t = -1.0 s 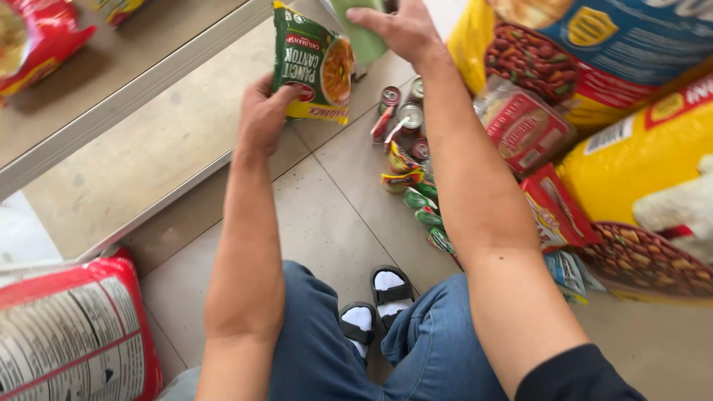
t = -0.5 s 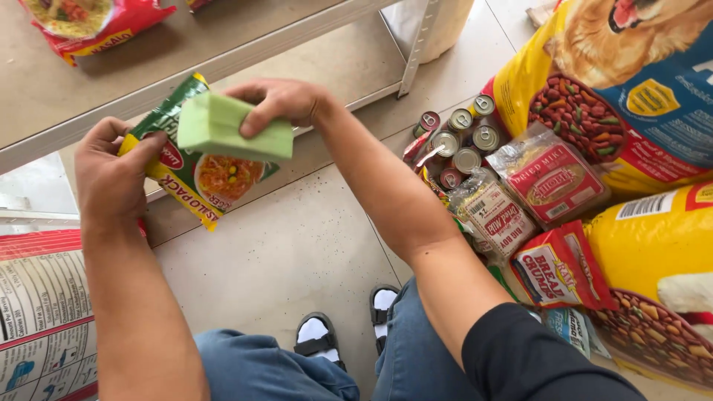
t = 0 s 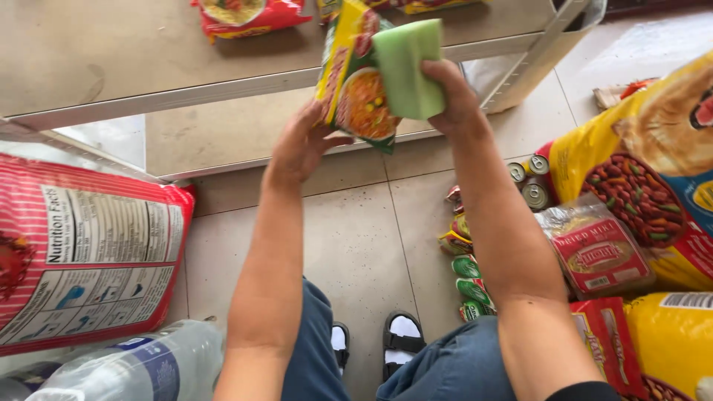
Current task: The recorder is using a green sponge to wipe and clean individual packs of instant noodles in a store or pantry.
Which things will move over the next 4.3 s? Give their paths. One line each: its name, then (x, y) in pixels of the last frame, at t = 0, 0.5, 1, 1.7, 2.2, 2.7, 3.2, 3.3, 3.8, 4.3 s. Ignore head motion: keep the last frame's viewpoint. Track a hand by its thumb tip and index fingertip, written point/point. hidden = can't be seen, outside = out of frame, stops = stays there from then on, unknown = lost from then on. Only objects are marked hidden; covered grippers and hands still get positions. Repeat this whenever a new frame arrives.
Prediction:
green and yellow noodle pack: (356, 80) (344, 78) (351, 109) (369, 107) (352, 110) (357, 101) (343, 107) (346, 102) (342, 108) (364, 105)
green sponge: (409, 69) (417, 58) (367, 62) (417, 37) (370, 64) (420, 46) (385, 57) (409, 53) (366, 58) (429, 61)
left hand: (317, 106)/(337, 98) (345, 107)/(344, 94) (379, 119)/(369, 93) (370, 129)/(364, 106) (363, 135)/(359, 106) (354, 121)/(348, 103) (354, 123)/(338, 101) (350, 122)/(335, 100) (364, 129)/(350, 103) (364, 133)/(353, 103)
right hand: (428, 68)/(402, 58) (415, 57)/(422, 43) (359, 90)/(389, 30) (408, 59)/(447, 2) (365, 82)/(394, 23) (407, 63)/(452, 5) (373, 85)/(409, 19) (397, 77)/(434, 18) (350, 90)/(392, 14) (414, 74)/(455, 23)

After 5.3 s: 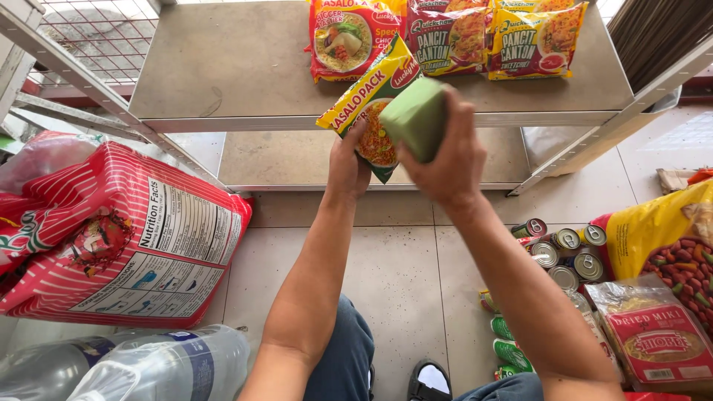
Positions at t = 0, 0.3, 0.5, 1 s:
green sponge: (416, 118) (412, 120) (456, 106) (393, 139)
left hand: (362, 122)/(363, 113) (348, 113)/(366, 111) (346, 116)/(369, 113) (314, 114)/(348, 101)
right hand: (395, 145)/(445, 86) (399, 143)/(433, 89) (439, 127)/(484, 77) (383, 159)/(411, 112)

